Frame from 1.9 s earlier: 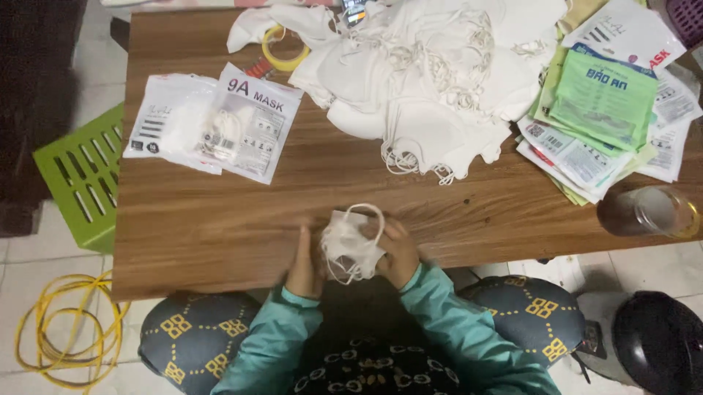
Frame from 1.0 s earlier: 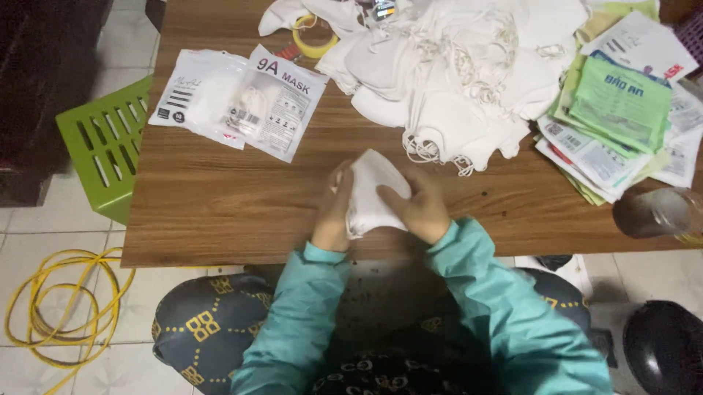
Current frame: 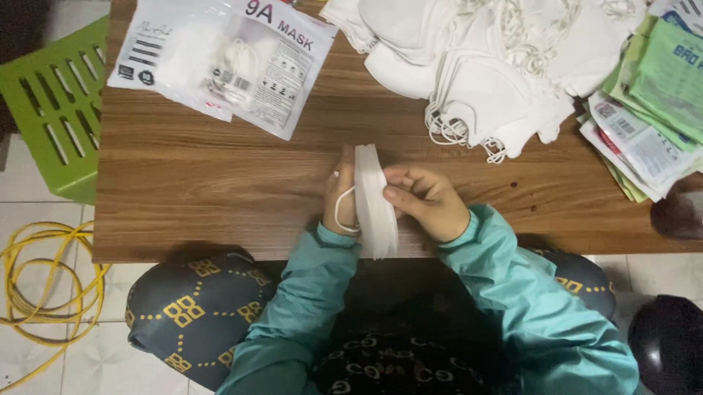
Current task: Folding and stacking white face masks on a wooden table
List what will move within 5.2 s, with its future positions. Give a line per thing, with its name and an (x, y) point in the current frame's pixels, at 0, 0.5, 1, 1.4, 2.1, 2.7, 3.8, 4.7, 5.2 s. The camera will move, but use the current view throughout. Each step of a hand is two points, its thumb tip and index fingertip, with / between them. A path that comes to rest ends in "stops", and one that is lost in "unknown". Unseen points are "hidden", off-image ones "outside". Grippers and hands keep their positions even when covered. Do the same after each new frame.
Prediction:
stack of white face masks: (375, 202) (380, 210) (380, 209) (381, 210) (383, 211) (385, 214) (385, 214) (342, 204) (345, 207)
left hand: (346, 150)/(365, 173) (357, 159)/(372, 168) (357, 157)/(373, 170) (358, 158)/(373, 172) (356, 160)/(371, 171) (359, 159)/(373, 171) (359, 159)/(373, 168) (344, 178)/(368, 173) (342, 176)/(368, 178)
right hand: (387, 191)/(380, 171) (384, 220)/(384, 194) (395, 210)/(392, 193) (388, 223)/(389, 199) (399, 214)/(396, 189) (400, 215)/(400, 194) (398, 217)/(396, 191) (505, 180)/(509, 169) (506, 181)/(514, 178)

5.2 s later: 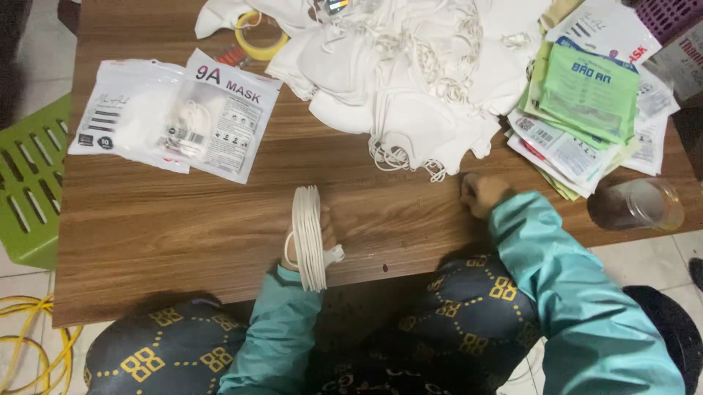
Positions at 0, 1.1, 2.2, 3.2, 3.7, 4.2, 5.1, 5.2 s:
stack of white face masks: (310, 238) (312, 239) (301, 243) (254, 245) (272, 241) (369, 220) (395, 181) (393, 182)
green Bao An mask bag: (588, 94) (588, 94) (597, 94) (405, 154) (306, 200) (305, 196) (305, 216) (305, 217)
left hand: (304, 210)/(327, 209) (305, 208)/(327, 209) (307, 215)/(322, 214) (248, 215)/(272, 203) (236, 199)/(254, 201) (332, 208)/(313, 183) (367, 219)/(324, 177) (366, 225)/(327, 180)
right hand: (460, 196)/(466, 193) (470, 213)/(471, 202) (558, 125)/(570, 95) (366, 159)/(365, 138) (293, 174)/(278, 180) (367, 210)/(359, 197) (392, 169)/(391, 160) (391, 171)/(390, 161)

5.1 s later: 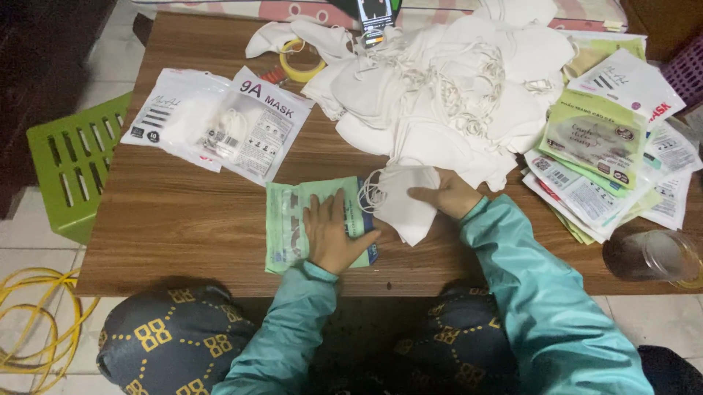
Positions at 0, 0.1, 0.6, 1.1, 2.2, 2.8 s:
stack of white face masks: (408, 202) (406, 203) (408, 204) (363, 230) hidden hidden
green Bao An mask bag: (319, 225) (318, 225) (306, 228) (310, 234) (299, 234) (277, 251)
left hand: (377, 235)/(341, 191) (375, 241)/(344, 193) (346, 230)/(344, 214) (341, 222)/(339, 217) (358, 245)/(362, 210) (337, 251)/(342, 218)
right hand: (406, 191)/(406, 182) (405, 192)/(405, 182) (406, 193)/(406, 181) (362, 221)/(359, 208) (331, 237)/(329, 233) (307, 230)/(305, 221)

